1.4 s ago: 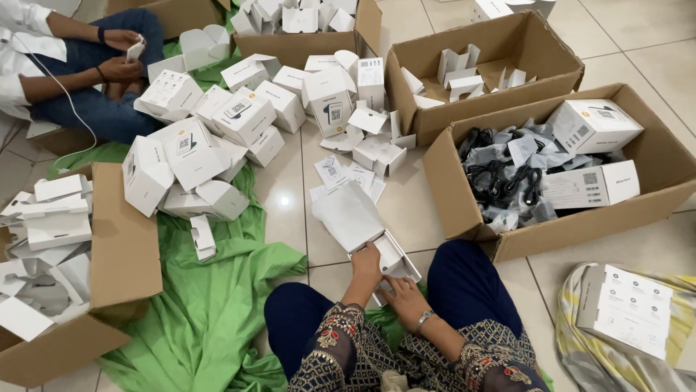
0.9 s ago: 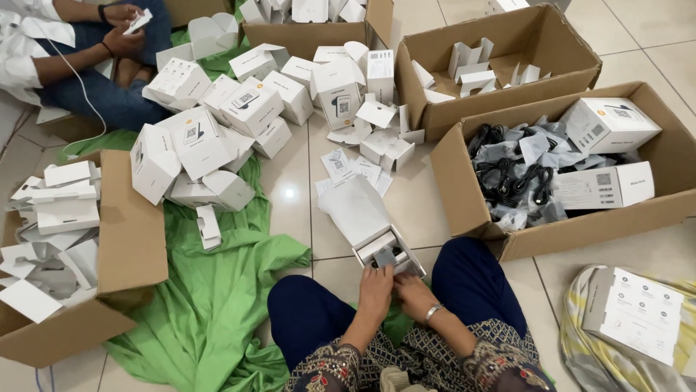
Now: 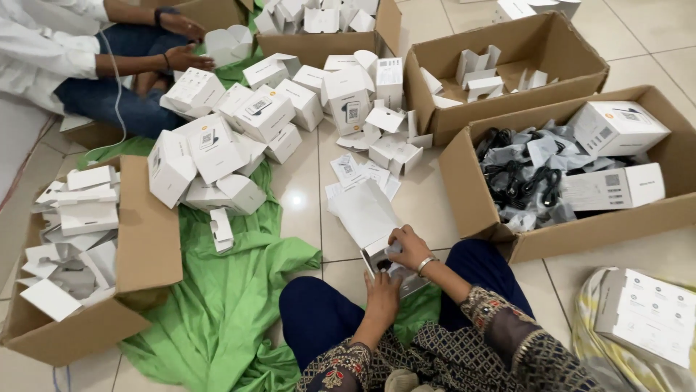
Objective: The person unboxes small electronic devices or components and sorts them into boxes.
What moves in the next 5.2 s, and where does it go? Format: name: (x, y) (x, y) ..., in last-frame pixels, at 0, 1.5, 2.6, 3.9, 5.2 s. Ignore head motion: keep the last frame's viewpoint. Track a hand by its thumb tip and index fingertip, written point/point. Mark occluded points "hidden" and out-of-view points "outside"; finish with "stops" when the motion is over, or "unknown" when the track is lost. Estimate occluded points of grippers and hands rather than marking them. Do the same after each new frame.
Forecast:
white product box: (383, 245) (407, 248) (407, 248) (392, 247) (397, 259)
black cable with wrapped adapter: (385, 262) (413, 262) hidden hidden hidden
white cardboard insert: (411, 281) (433, 214) (529, 213) (397, 256) (396, 264)
left hand: (395, 290)/(399, 278) (405, 253)/(402, 252) (487, 196)/(493, 184) (370, 249)/(363, 244) (365, 236)/(369, 224)
right hand: (391, 257)/(392, 242) (435, 237)/(439, 209) (513, 257)/(512, 234) (426, 275)/(417, 269) (440, 245)/(426, 240)

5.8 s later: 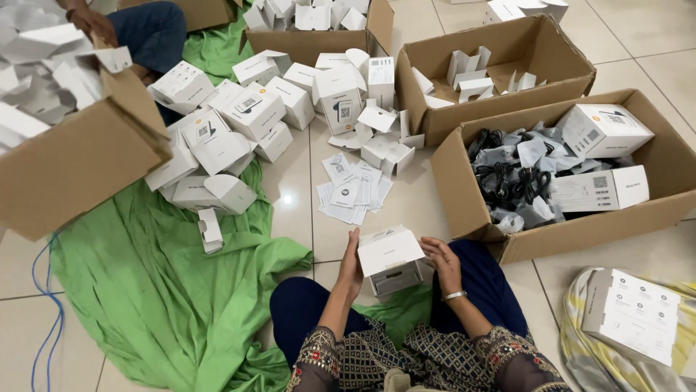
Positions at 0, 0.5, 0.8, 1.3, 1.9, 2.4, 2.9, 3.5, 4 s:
white product box: (390, 260) (390, 259) (391, 259) (391, 267) (384, 266) (379, 247) (182, 68) hidden hidden
white product box: (631, 314) (631, 314) (631, 314) (631, 314) (631, 314) (631, 314) (631, 314) (631, 314) outside
left hand: (352, 230)/(356, 229) (350, 228)/(354, 226) (360, 232)/(362, 230) (384, 261)/(362, 244) (368, 260)/(357, 257) (318, 254)/(340, 245) (318, 258)/(334, 251) (530, 249)/(550, 252) (513, 247)/(518, 239)
right hand: (434, 253)/(425, 238) (434, 250)/(428, 234) (427, 251)/(421, 239) (409, 258)/(410, 244) (395, 258)/(400, 242) (390, 221)/(391, 226) (280, 212)/(280, 191) (605, 282)/(685, 278) (662, 336)/outside

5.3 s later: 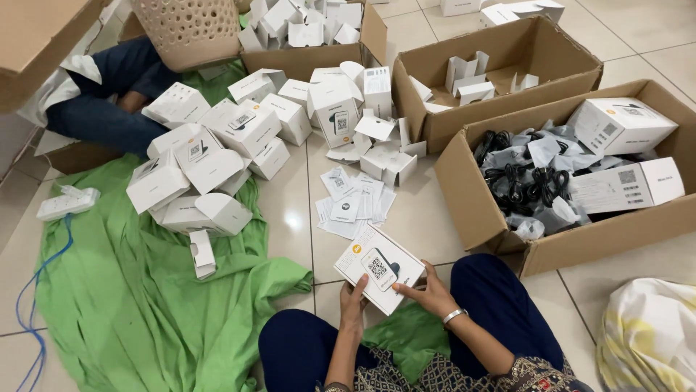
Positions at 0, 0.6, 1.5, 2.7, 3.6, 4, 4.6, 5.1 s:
black cable with wrapped adapter: hidden hidden hidden (384, 284) (482, 182) hidden hidden hidden
left hand: (364, 277)/(362, 271) (359, 277)/(368, 275) (351, 268)/(338, 270) (367, 267)/(360, 265) (366, 266)/(358, 265) (353, 265)/(355, 259) (339, 263)/(346, 256) (346, 261)/(350, 254)
right hand: (396, 288)/(422, 261) (391, 279)/(423, 257) (405, 277)/(404, 280) (394, 292)/(388, 263) (460, 197)/(476, 175) (394, 247)/(401, 229) (410, 244)/(400, 231) (407, 251)/(400, 237)

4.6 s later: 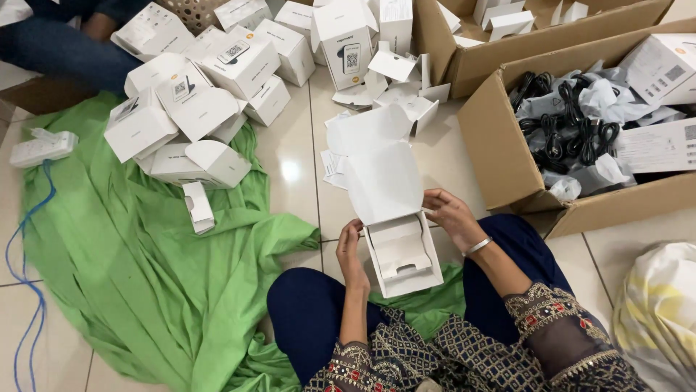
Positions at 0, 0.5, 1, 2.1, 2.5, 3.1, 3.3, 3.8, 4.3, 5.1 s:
white product box: (398, 242) (407, 251) (410, 242) (438, 251) (239, 33) hidden hidden hidden outside outside
white product box: hidden hidden hidden hidden hidden outside outside outside (468, 200) (423, 231)
left hand: (353, 229)/(360, 221) (361, 226)/(365, 218) (357, 228)/(363, 220) (330, 239)/(327, 237) (346, 235)/(350, 232) (486, 193)/(484, 185) (660, 209)/(661, 199) outside/(690, 245) (446, 239)/(411, 192) (388, 251)/(385, 208)
right hand: (435, 210)/(423, 195) (429, 218)/(422, 202) (447, 204)/(432, 199) (419, 223)/(421, 228) (322, 144)/(317, 145) (568, 241)/(561, 226) outside outside (465, 260)/(520, 189) (441, 259)/(435, 203)

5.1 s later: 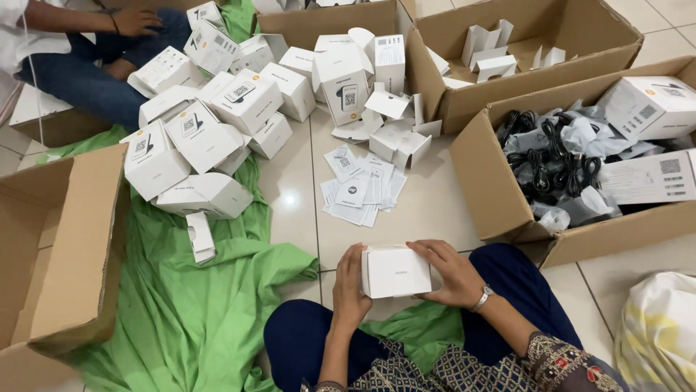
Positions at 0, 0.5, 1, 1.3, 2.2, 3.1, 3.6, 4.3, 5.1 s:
white product box: (396, 271) (402, 267) (404, 252) (400, 254) (402, 256) (404, 265) stops
black cable with wrapped adapter: hidden hidden hidden hidden hidden (399, 273) (395, 268) (452, 236) (558, 176)
left hand: (367, 287)/(363, 246) (367, 280)/(375, 246) (366, 269)/(372, 246) (371, 274)/(369, 247) (386, 276)/(372, 252) (380, 266)/(373, 244) (380, 268)/(384, 249) (378, 268)/(382, 248) (382, 266)/(369, 246)
right hand: (417, 297)/(409, 241) (457, 246)/(451, 253) (457, 195)/(451, 197) (432, 180)/(430, 185) (418, 269)/(393, 231) (417, 269)/(387, 262) (412, 278)/(392, 262) (471, 218)/(482, 179) (413, 277)/(429, 230)

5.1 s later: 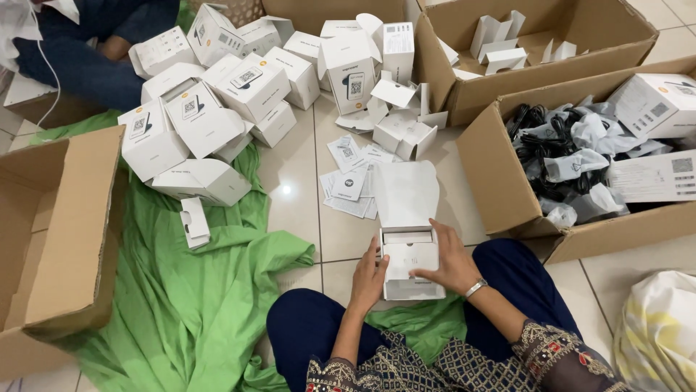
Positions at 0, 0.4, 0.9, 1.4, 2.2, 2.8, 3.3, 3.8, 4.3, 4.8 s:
white product box: (410, 253) (410, 252) (392, 266) (405, 277) (406, 275) (407, 268) (420, 250) (204, 41) (239, 45) hidden
left hand: (387, 256)/(373, 237) (383, 253)/(379, 249) (353, 239)/(352, 233) (368, 250)/(373, 239) (367, 244)/(368, 242) (377, 251)/(375, 248) (316, 250)/(321, 246) (347, 245)/(357, 242) (375, 248)/(380, 246) outside
right hand: (417, 268)/(435, 221) (422, 270)/(418, 236) (411, 286)/(398, 252) (435, 237)/(423, 228) (432, 237)/(423, 232) (419, 257)/(424, 229) (402, 226)/(397, 210) (335, 231)/(327, 224) (467, 233)/(459, 222) outside

